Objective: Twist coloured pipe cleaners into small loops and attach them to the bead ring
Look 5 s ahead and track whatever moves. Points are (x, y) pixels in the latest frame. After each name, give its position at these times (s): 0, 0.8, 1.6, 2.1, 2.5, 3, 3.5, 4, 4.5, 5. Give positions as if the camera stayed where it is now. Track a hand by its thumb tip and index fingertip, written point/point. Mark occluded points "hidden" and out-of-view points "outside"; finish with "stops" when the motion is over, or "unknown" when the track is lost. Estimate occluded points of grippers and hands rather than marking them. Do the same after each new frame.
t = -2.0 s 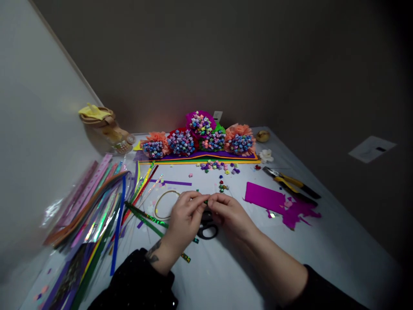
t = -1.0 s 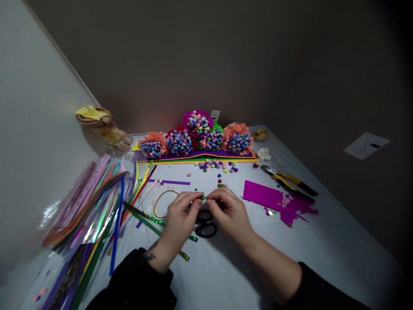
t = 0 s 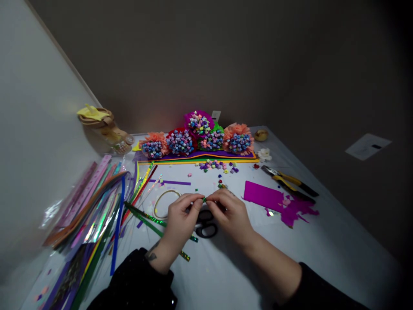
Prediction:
small green foil star: (205, 200) (204, 199) (204, 199) (204, 198) (205, 200) (204, 199) (244, 170) (226, 182) hidden hidden
left hand: (200, 200)/(204, 199) (199, 200)/(205, 199) (200, 200)/(204, 199) (200, 200)/(206, 198) (201, 202)/(206, 199) (199, 201)/(204, 198) (194, 199)/(194, 186) (191, 195)/(190, 184) (189, 194)/(193, 189) (179, 209)/(176, 208)
right hand: (210, 201)/(206, 203) (209, 199)/(206, 203) (210, 200)/(207, 204) (211, 201)/(208, 205) (210, 201)/(208, 206) (210, 202)/(206, 200) (240, 177)/(239, 176) (229, 182)/(225, 181) (227, 182)/(217, 176) (215, 197)/(211, 188)

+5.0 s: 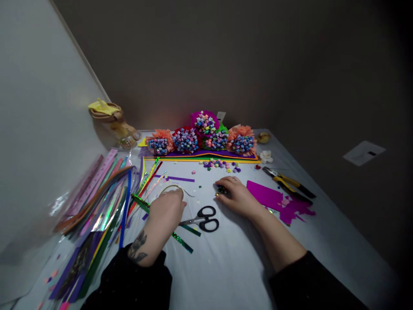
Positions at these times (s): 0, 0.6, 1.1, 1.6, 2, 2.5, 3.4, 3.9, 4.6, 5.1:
thin gold and white ring: (173, 195) (188, 185) (203, 189) (204, 184) (205, 183) (199, 180) (199, 181) (197, 179) (207, 179) (208, 182)
small gold foil star: (217, 195) hidden hidden hidden hidden (226, 194) hidden hidden hidden (232, 208)
left hand: (183, 203)/(180, 203) (198, 195)/(194, 197) (212, 202)/(209, 202) (192, 189)/(194, 187) (194, 191)/(200, 182) (194, 190)/(197, 188) (195, 191)/(198, 188) (194, 188)/(197, 185) (206, 189)/(207, 187) (210, 194)/(213, 190)
right hand: (218, 194)/(214, 185) (220, 187)/(216, 186) (217, 189)/(213, 193) (217, 189)/(213, 191) (222, 189)/(213, 192) (229, 192)/(227, 183) (214, 190)/(220, 192) (213, 191)/(218, 194) (216, 192)/(219, 195) (228, 183)/(233, 192)

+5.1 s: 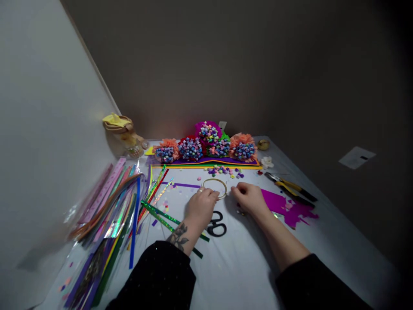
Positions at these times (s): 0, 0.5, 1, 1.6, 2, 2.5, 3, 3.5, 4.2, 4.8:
black-handled scissors: (213, 224) (213, 224) (213, 224) (213, 224) (213, 224) (213, 224) (213, 224) (213, 224) (206, 227) (274, 189)
small gold foil star: (238, 212) (238, 212) (238, 212) (236, 211) (218, 190) hidden hidden hidden hidden hidden
left hand: (216, 200)/(219, 196) (205, 191)/(209, 187) (203, 190)/(208, 187) (202, 189)/(207, 187) (202, 189)/(207, 187) (199, 188)/(205, 186) (179, 175)/(183, 174) (169, 233)/(175, 228) (152, 231)/(161, 226) (180, 240)/(188, 232)
right hand: (233, 188)/(239, 198) (207, 175)/(215, 183) (230, 179)/(233, 188) (240, 212)/(237, 214) (222, 191)/(222, 191) (222, 194)/(215, 188) (229, 192)/(221, 189) (226, 206)/(221, 206) (220, 229)/(220, 226) (266, 197)/(269, 190)

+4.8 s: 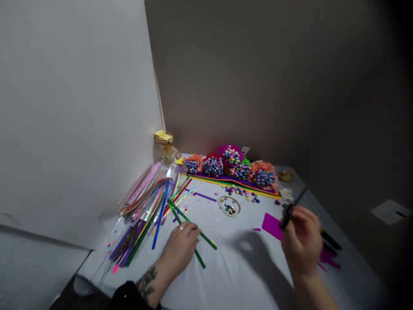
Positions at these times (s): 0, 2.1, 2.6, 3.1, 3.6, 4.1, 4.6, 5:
black-handled scissors: (286, 215) (276, 234) (276, 232) (284, 240) (276, 244) (275, 240) (282, 232) (282, 232)
glittery green strip: (188, 220) (188, 220) (188, 220) (188, 220) (198, 231) (193, 230) (205, 231) (243, 227)
right hand: (276, 219)/(280, 215) (286, 243)/(291, 247) (284, 242)/(288, 247) (291, 249)/(298, 254) (283, 254)/(290, 257) (279, 247)/(287, 253) (247, 234)/(246, 227) (264, 221)/(262, 224)

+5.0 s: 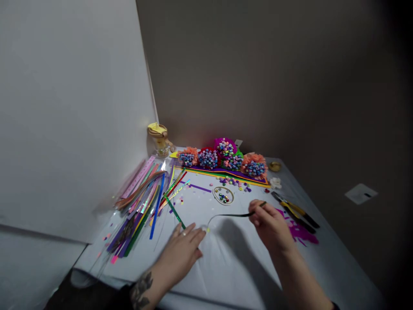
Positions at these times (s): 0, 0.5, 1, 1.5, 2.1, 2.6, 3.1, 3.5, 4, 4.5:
glittery green strip: (237, 215) (247, 223) (259, 234) (240, 222) (225, 196) stops
glittery green strip: (177, 216) (184, 225) (173, 221) (182, 212) (193, 200) (193, 200) (193, 200) hidden hidden hidden
left hand: (196, 251)/(206, 237) (197, 282)/(210, 253) (176, 269)/(187, 250) (223, 221)/(221, 222) (219, 194)/(219, 201) (221, 197)/(223, 200) (227, 199)/(224, 199) (224, 199)/(223, 197) (223, 198)/(225, 201) (222, 199)/(224, 202)
right hand: (256, 209)/(255, 212) (271, 215)/(268, 218) (288, 227)/(285, 230) (254, 211)/(257, 211) (237, 197)/(235, 194) (234, 195)/(231, 194) (226, 201)/(227, 198) (227, 200)/(228, 201) stops

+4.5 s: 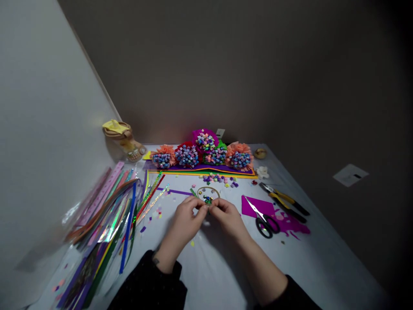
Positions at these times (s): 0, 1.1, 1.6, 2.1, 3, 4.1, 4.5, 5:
glittery green strip: (208, 204) (203, 220) (198, 210) (200, 207) (206, 202) (215, 205) (208, 199) (206, 197)
left hand: (204, 207)/(206, 210) (189, 199)/(189, 204) (193, 201)/(196, 203) (194, 202)/(198, 202) (203, 204)/(205, 208) (203, 211)/(206, 216) (203, 203)/(202, 209) (205, 204)/(205, 210)
right hand: (208, 207)/(212, 211) (204, 224)/(200, 228) (199, 217)/(203, 220) (203, 212)/(207, 217) (208, 204)/(212, 206) (251, 184)/(248, 187) (228, 196)/(228, 196) (211, 207)/(213, 209)

